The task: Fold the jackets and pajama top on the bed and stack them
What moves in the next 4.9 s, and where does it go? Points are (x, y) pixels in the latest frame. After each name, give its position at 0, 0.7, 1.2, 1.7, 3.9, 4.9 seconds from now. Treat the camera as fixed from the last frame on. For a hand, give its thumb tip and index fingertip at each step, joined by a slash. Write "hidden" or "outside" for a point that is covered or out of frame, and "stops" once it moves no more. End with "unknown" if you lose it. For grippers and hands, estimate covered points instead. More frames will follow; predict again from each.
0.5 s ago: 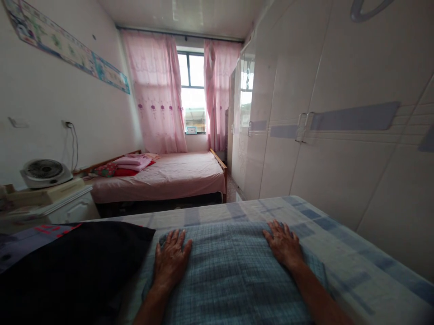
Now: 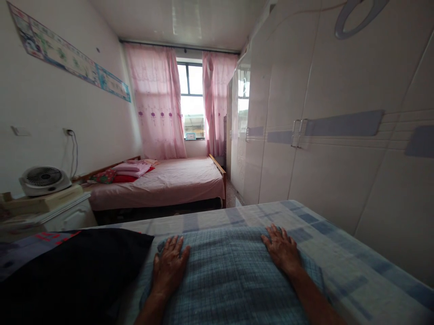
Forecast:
blue plaid pajama top: (232, 275) (234, 296) (247, 292) (278, 272) (285, 268) (291, 216)
left hand: (185, 248)/(183, 240) (168, 264)/(162, 274) (188, 240)/(193, 243) (294, 253)/(301, 245) (277, 287)/(278, 266) (245, 258)/(239, 237)
right hand: (265, 238)/(267, 229) (227, 247)/(228, 233) (228, 261)/(227, 243) unknown

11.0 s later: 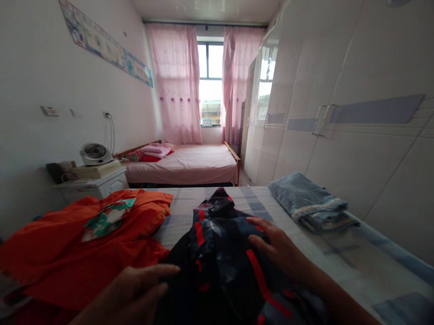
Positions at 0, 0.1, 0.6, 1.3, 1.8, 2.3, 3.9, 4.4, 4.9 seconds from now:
black jacket with red print: (224, 262) (224, 262) (248, 246) (247, 245) (230, 234) (224, 232) (235, 253) (237, 247) (233, 226)
left hand: (166, 275)/(175, 263) (169, 270)/(177, 257) (181, 271)/(186, 253) (214, 209)/(215, 213) (182, 223)/(177, 217) (170, 240)/(178, 240) (149, 257)/(148, 265) (198, 213)/(193, 207) (195, 174)/(196, 171)
right hand: (253, 239)/(247, 221) (239, 264)/(232, 232) (268, 194)/(261, 195) (282, 222)/(278, 220) (252, 196)/(251, 186) (235, 195)/(234, 186) (325, 245)/(324, 248) (263, 208)/(263, 201) (270, 172)/(270, 173)

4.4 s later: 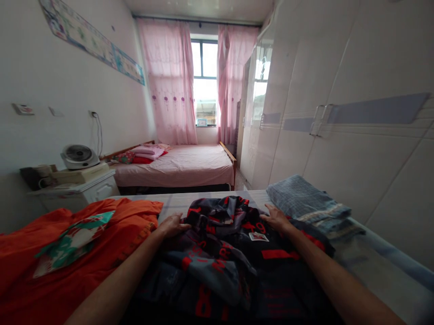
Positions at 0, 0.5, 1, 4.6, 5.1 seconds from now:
black jacket with red print: (234, 262) (229, 240) (229, 260) (231, 253) (219, 250)
left hand: (190, 224)/(185, 216) (185, 180)/(187, 177) (178, 257)/(182, 238) (229, 286)/(230, 256) (196, 235)/(209, 236)
right hand: (261, 215)/(261, 207) (269, 176)/(269, 178) (280, 232)/(278, 222) (324, 176)/(314, 177) (248, 270)/(232, 248)

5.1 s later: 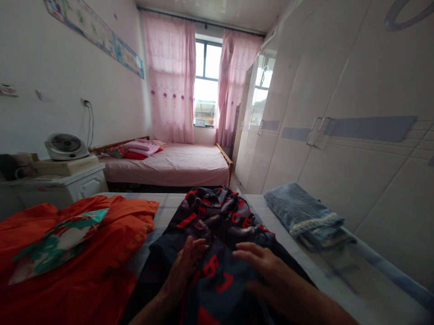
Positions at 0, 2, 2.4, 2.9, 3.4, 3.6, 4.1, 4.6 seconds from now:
black jacket with red print: (220, 257) (224, 267) (222, 267) (217, 255) (208, 245) (205, 250) (215, 243) (230, 315)
left hand: (196, 241)/(208, 241) (191, 287)/(197, 256) (201, 267)/(208, 249) (226, 269)/(228, 248) (227, 273)/(228, 248) (229, 271)/(228, 247) (228, 267)/(228, 247) (180, 305)/(183, 300)
right hand: (253, 280)/(236, 256) (272, 260)/(268, 260) (256, 243)/(250, 239) (239, 207)/(235, 205) (220, 195)/(225, 186) (220, 198)/(226, 192) (227, 189)/(225, 185) outside

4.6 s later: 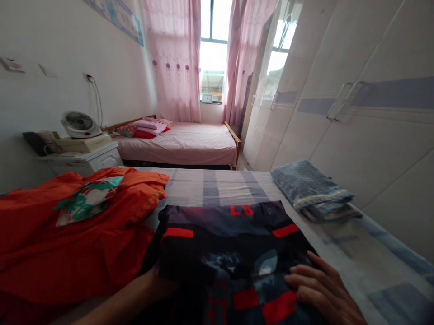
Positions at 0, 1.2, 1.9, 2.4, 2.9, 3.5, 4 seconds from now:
black jacket with red print: (231, 262) (228, 270) (232, 235) (227, 231) (235, 232) (279, 237) (269, 230)
left hand: (189, 252)/(192, 250) (177, 228)/(169, 219) (184, 195)/(181, 201) (187, 208)/(187, 211) unknown
right hand: (304, 310)/(295, 297) (284, 223)/(280, 228) (276, 188)/(276, 184) (221, 195)/(225, 186) (232, 223)/(231, 209) (317, 217)/(307, 211) (267, 202)/(262, 190)

